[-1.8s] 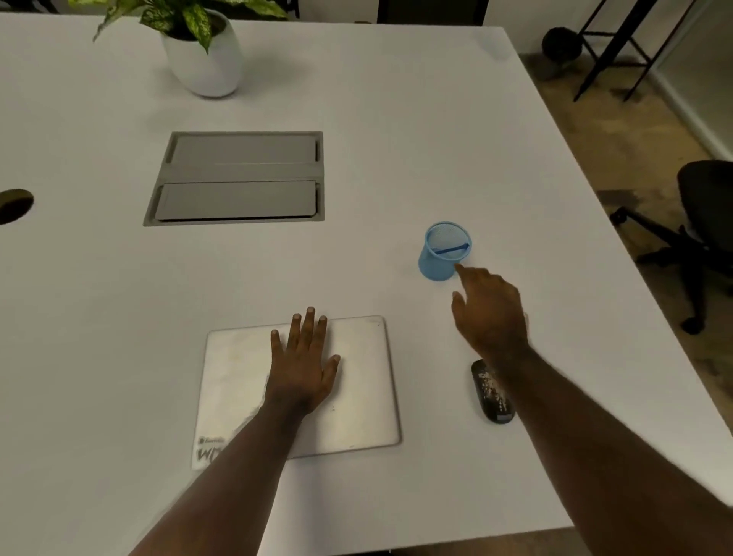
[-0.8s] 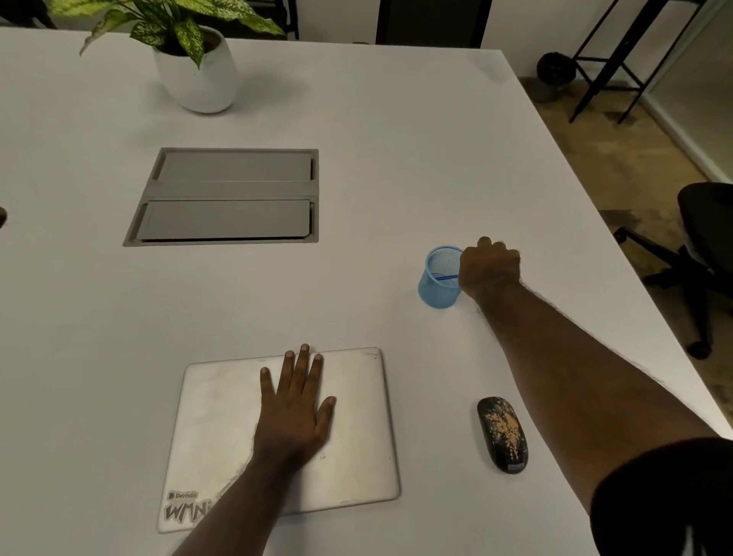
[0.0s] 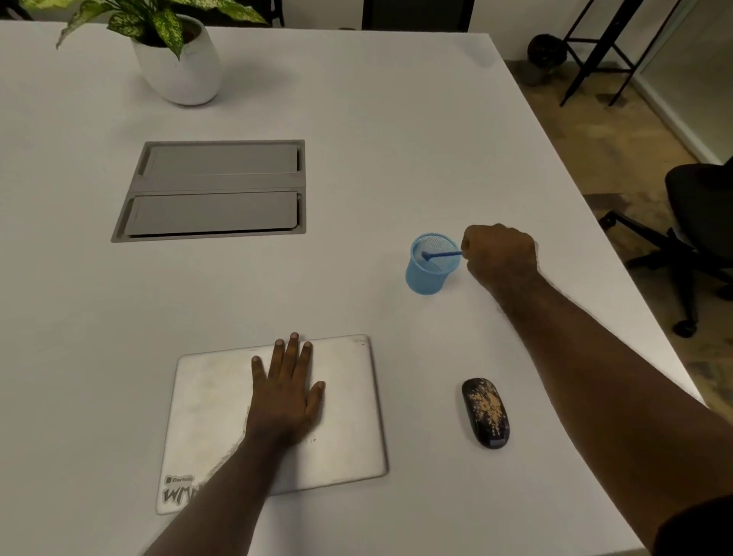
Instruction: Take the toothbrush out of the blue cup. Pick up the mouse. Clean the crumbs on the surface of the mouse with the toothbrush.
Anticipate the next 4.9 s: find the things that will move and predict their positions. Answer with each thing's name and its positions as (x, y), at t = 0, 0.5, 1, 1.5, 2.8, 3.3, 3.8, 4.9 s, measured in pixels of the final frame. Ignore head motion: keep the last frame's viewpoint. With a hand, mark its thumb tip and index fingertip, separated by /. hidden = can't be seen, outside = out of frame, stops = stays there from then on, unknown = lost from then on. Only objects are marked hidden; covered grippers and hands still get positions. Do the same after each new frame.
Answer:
small blue toothbrush: (451, 253) (522, 369) (516, 377) (533, 385) outside outside outside outside
black computer mouse: (486, 413) (486, 413) (487, 412) (496, 422) outside outside outside outside
left hand: (317, 385)/(303, 348) (425, 399)/(431, 379) (465, 412)/(477, 412) (483, 416)/(485, 407) outside outside outside outside
right hand: (480, 246)/(473, 245) (531, 393)/(521, 395) (518, 402)/(507, 399) (535, 413)/(521, 408) outside outside outside outside

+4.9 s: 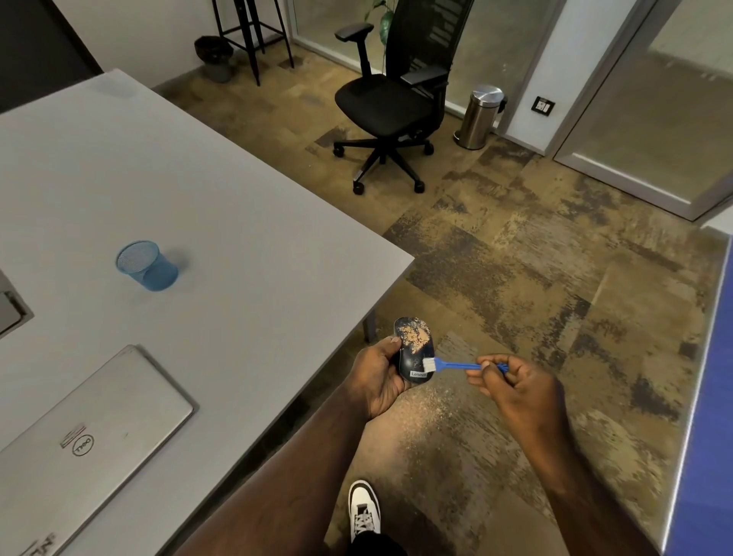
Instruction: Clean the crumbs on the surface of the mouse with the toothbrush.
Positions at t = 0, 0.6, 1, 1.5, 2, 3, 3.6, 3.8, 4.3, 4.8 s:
small blue toothbrush: (465, 366) (464, 366) (484, 353) (470, 358) (481, 351) (481, 351) (485, 347) (487, 340) stops
black computer mouse: (415, 350) (419, 354) (424, 357) (426, 357) (427, 360) (433, 365) (435, 367) stops
left hand: (398, 344)/(417, 342) (406, 347)/(425, 346) (407, 352)/(426, 345) (408, 353)/(427, 349) (411, 355)/(431, 349) (418, 359)/(437, 354) (420, 360)/(439, 357) stops
right hand: (483, 367)/(477, 364) (481, 367)/(475, 362) (499, 356)/(494, 354) (487, 355)/(481, 353) (499, 348)/(494, 347) (497, 345)/(494, 347) (499, 342)/(497, 343) (502, 336)/(499, 337) stops

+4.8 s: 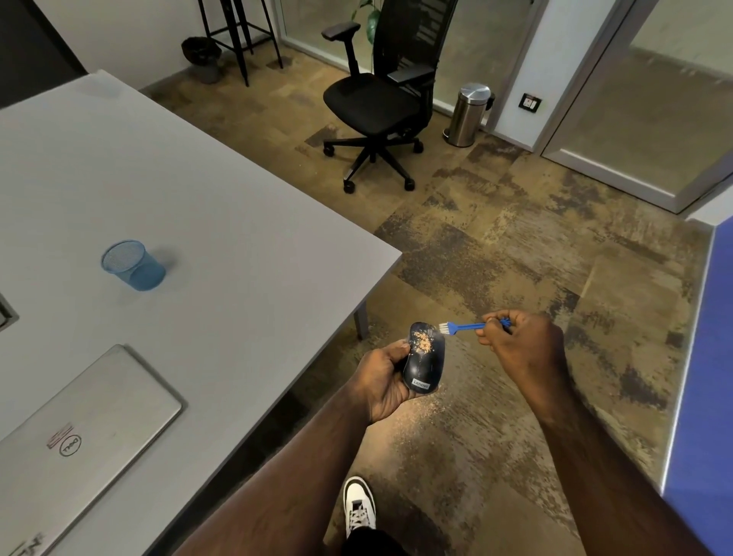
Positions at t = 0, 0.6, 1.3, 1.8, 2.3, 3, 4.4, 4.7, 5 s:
small blue toothbrush: (474, 327) (477, 323) (459, 355) (481, 335) (461, 359) (476, 341) (468, 340) (466, 340) (460, 341)
right hand: (487, 320)/(482, 322) (490, 318)/(486, 317) (478, 350)/(472, 346) (497, 332)/(492, 332) (478, 351)/(471, 350) (492, 337)/(485, 334) (487, 331)/(480, 330) (485, 330)/(478, 329) (476, 331)/(470, 330)

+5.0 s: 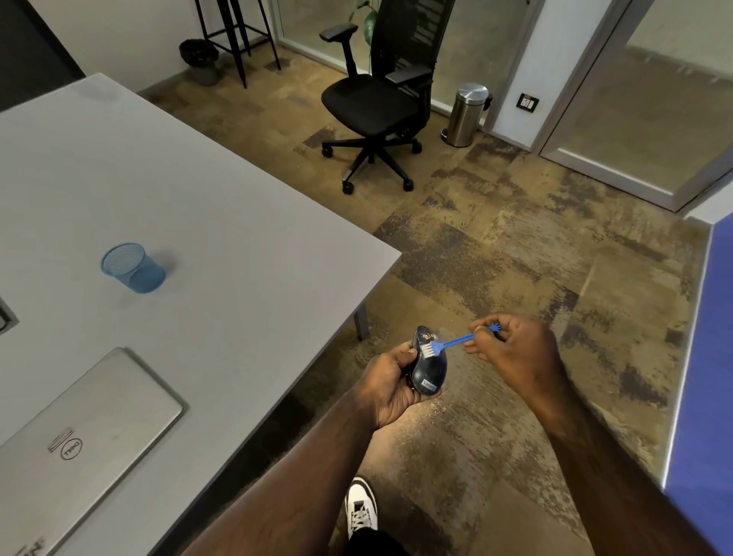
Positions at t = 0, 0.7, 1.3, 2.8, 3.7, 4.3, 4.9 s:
small blue toothbrush: (460, 340) (468, 328) (476, 330) (472, 345) (480, 344) (470, 346) (472, 348)
right hand: (476, 330)/(470, 330) (483, 321)/(477, 320) (490, 323)/(485, 320) (486, 335)/(479, 335) (496, 335)/(491, 334) (489, 339)/(482, 334) (488, 338)/(483, 335)

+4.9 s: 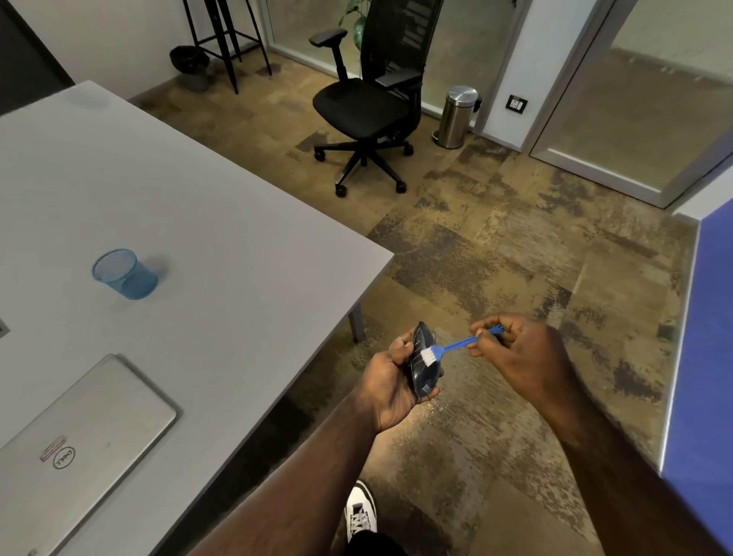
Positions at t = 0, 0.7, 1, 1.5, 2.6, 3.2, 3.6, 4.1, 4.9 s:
small blue toothbrush: (462, 344) (465, 321) (466, 323) (454, 357) (466, 322) (476, 317) (463, 344) (440, 345) (462, 322)
black computer mouse: (424, 360) (423, 365) (423, 364) (414, 357) (415, 359) (415, 358) (407, 353) (412, 355) (416, 358)
left hand: (414, 350)/(429, 333) (413, 355)/(428, 337) (409, 351)/(430, 341) (401, 336)/(431, 345) (404, 341)/(436, 350) (402, 342)/(434, 349) (390, 339)/(426, 341) (394, 339)/(429, 344) (401, 342)/(430, 346)
right hand: (478, 335)/(472, 331) (481, 313)/(474, 310) (484, 315)/(476, 313) (471, 348)/(463, 344) (483, 313)/(475, 309) (489, 312)/(486, 306) (480, 340)/(470, 332) (457, 339)/(448, 333) (478, 315)/(471, 311)

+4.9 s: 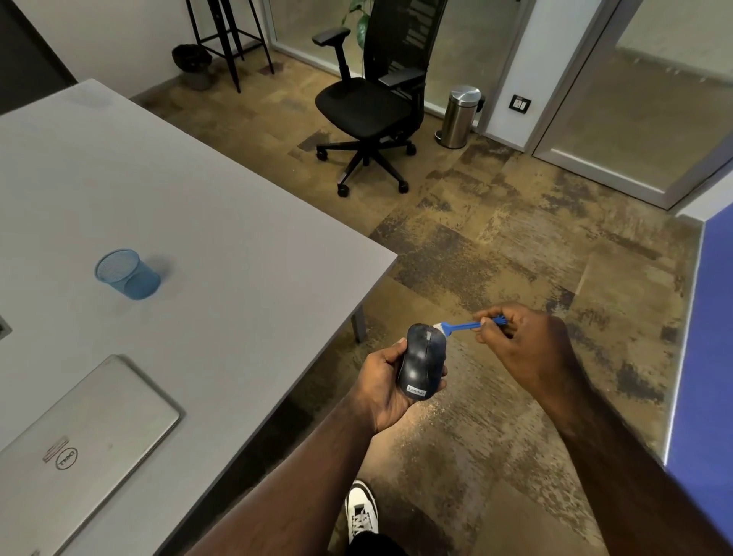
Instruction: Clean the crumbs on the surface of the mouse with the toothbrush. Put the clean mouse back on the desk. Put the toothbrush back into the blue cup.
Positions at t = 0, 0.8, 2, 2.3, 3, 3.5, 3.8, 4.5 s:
small blue toothbrush: (468, 326) (430, 323) (214, 304) (215, 306) (215, 308) (168, 287) (117, 263) (116, 281)
black computer mouse: (421, 361) (384, 355) (209, 337) stops
left hand: (407, 346)/(435, 349) (372, 344)/(384, 336) (197, 340)/(197, 338) (202, 339)/(203, 339) (199, 337)/(200, 342) (123, 378)/(111, 367) (71, 415)/(55, 411) (60, 427)/(56, 423)
right hand: (485, 319)/(477, 315) (443, 341)/(434, 339) (219, 315)/(223, 319) (221, 315)/(227, 319) (222, 317)/(225, 321) (179, 284)/(180, 281) (119, 253)/(127, 254) (112, 270)/(116, 261)

